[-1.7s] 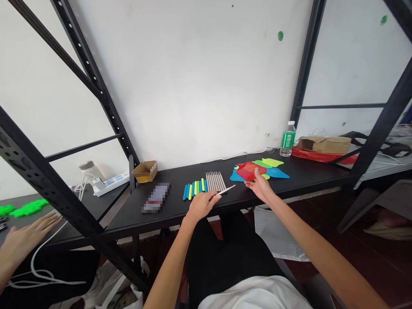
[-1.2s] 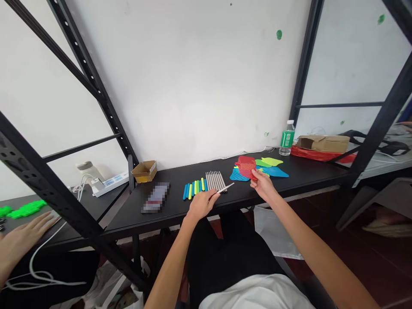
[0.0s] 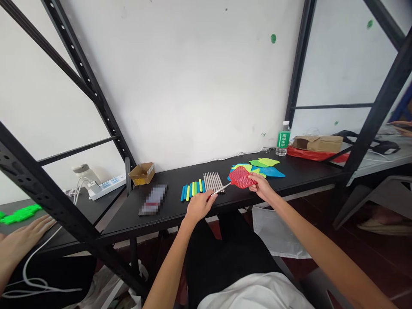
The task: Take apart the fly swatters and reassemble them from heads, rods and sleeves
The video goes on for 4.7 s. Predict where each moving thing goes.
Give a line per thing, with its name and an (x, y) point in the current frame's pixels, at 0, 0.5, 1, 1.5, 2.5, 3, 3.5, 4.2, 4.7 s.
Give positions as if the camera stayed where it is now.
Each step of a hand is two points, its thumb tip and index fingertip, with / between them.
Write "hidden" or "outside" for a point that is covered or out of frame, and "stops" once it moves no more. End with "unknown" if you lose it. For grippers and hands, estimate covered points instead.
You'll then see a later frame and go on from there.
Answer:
right hand: (247, 176)/(252, 179) (248, 176)/(253, 178) (248, 176)/(254, 180) (248, 176)/(253, 179) (248, 173)/(247, 172) (247, 173)/(245, 176) (246, 175)/(250, 180) (255, 172)/(247, 162) (255, 174)/(246, 161)

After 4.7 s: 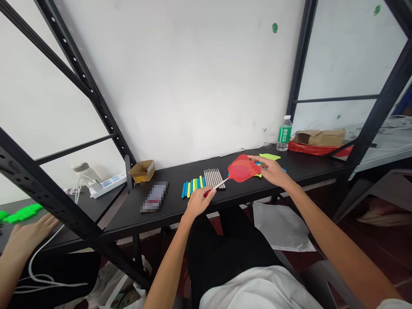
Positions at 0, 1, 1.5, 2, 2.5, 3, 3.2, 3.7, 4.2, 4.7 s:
red fly swatter head: (243, 168) (241, 169) (245, 174) (246, 174) (244, 172) (245, 173) (244, 172) (245, 180) (245, 178) (242, 177)
left hand: (215, 190)/(211, 199) (215, 190)/(211, 199) (217, 192)/(211, 201) (216, 192)/(211, 201) (215, 191)/(211, 200) (216, 192)/(211, 201) (216, 192)/(210, 201) (218, 194)/(214, 201) (216, 193)/(218, 192) (216, 193)/(217, 194)
right hand: (256, 170)/(247, 157) (254, 165)/(253, 171) (253, 166)/(266, 176) (254, 165)/(254, 171) (255, 165)/(249, 161) (254, 167)/(254, 171) (254, 169)/(255, 175) (254, 177)/(264, 182) (249, 171)/(263, 177) (247, 170)/(257, 179)

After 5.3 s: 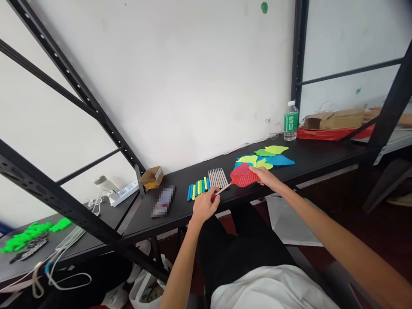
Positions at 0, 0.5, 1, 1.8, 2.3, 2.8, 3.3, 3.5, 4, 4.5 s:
red fly swatter head: (243, 175) (241, 175) (236, 176) (210, 158) (212, 162) stops
metal rod with red sleeve: (218, 193) (218, 193) (207, 181) (192, 169) (196, 174) (196, 175) stops
left hand: (218, 196)/(219, 193) (218, 196)/(219, 193) (206, 183)/(204, 181) (191, 173)/(192, 170) (194, 176)/(195, 176) (196, 178)/(193, 173) (200, 186)/(195, 180) (198, 186)/(194, 183) (195, 194)/(191, 191) (193, 196)/(191, 198)
right hand: (248, 167)/(256, 177) (247, 170)/(252, 178) (244, 175)/(255, 181) (246, 177)/(248, 185) (244, 176)/(247, 185) (244, 178)/(247, 186) stops

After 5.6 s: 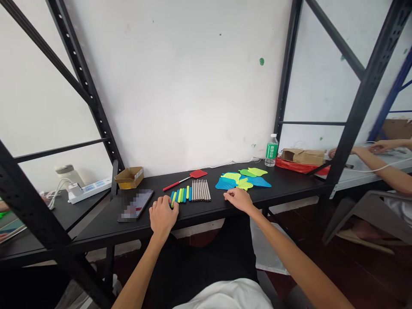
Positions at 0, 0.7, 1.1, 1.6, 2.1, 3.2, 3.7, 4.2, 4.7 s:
blue handle sleeve: hidden (174, 202) (179, 204) (179, 205) (194, 204) (199, 205) stops
bare metal rod: (209, 190) (209, 190) (211, 190) (218, 183) (231, 183) (229, 187) (226, 184) (225, 185) (221, 185)
left hand: (173, 203)/(172, 204) (176, 205)/(175, 197) (181, 205)/(180, 200) (183, 204)/(182, 201) (201, 201)/(202, 201) (203, 204)/(203, 203) (203, 206)/(202, 208) stops
right hand: (226, 195)/(228, 202) (211, 192)/(215, 198) (210, 193)/(215, 196) (218, 186)/(219, 192) (225, 187)/(224, 188) (223, 185)/(224, 187) (223, 186)/(222, 185) (223, 185)/(222, 188) (218, 192)/(217, 187)

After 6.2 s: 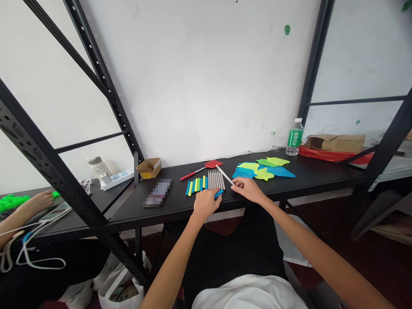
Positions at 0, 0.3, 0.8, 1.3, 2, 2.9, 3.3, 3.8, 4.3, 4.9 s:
bare metal rod: (227, 177) (228, 183) (235, 177) (228, 180) (228, 181) (228, 181) (228, 181) (228, 181) (227, 181) (239, 168)
blue fly swatter head: (243, 173) (243, 173) (243, 173) (243, 173) (242, 175) (232, 162) (206, 172) (208, 179) stops
right hand: (233, 187)/(231, 185) (234, 183)/(232, 184) (237, 181)/(234, 177) (233, 186)/(231, 181) (255, 177)/(254, 176) (245, 164)/(245, 166) (213, 171)/(213, 173) (219, 178)/(219, 180) (228, 179)/(232, 182) (238, 168)/(240, 170)

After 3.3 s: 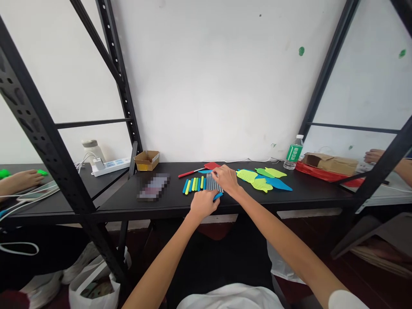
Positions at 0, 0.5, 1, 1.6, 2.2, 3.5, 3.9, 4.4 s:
bare metal rod: (228, 184) (227, 185) (226, 185) (241, 173) (241, 181) (240, 185) stops
left hand: (218, 198)/(216, 198) (218, 198)/(217, 196) (218, 198)/(217, 197) (219, 197)/(217, 197) (223, 194)/(219, 194) (223, 195)/(221, 192) (223, 196)/(222, 194) (223, 194)/(223, 191)
right hand: (214, 172)/(213, 174) (219, 180)/(218, 182) (227, 182)/(231, 186) (239, 173)/(241, 175) (250, 177)/(245, 180) (244, 180)/(243, 183) (244, 179)/(241, 183) (243, 181)/(238, 182)

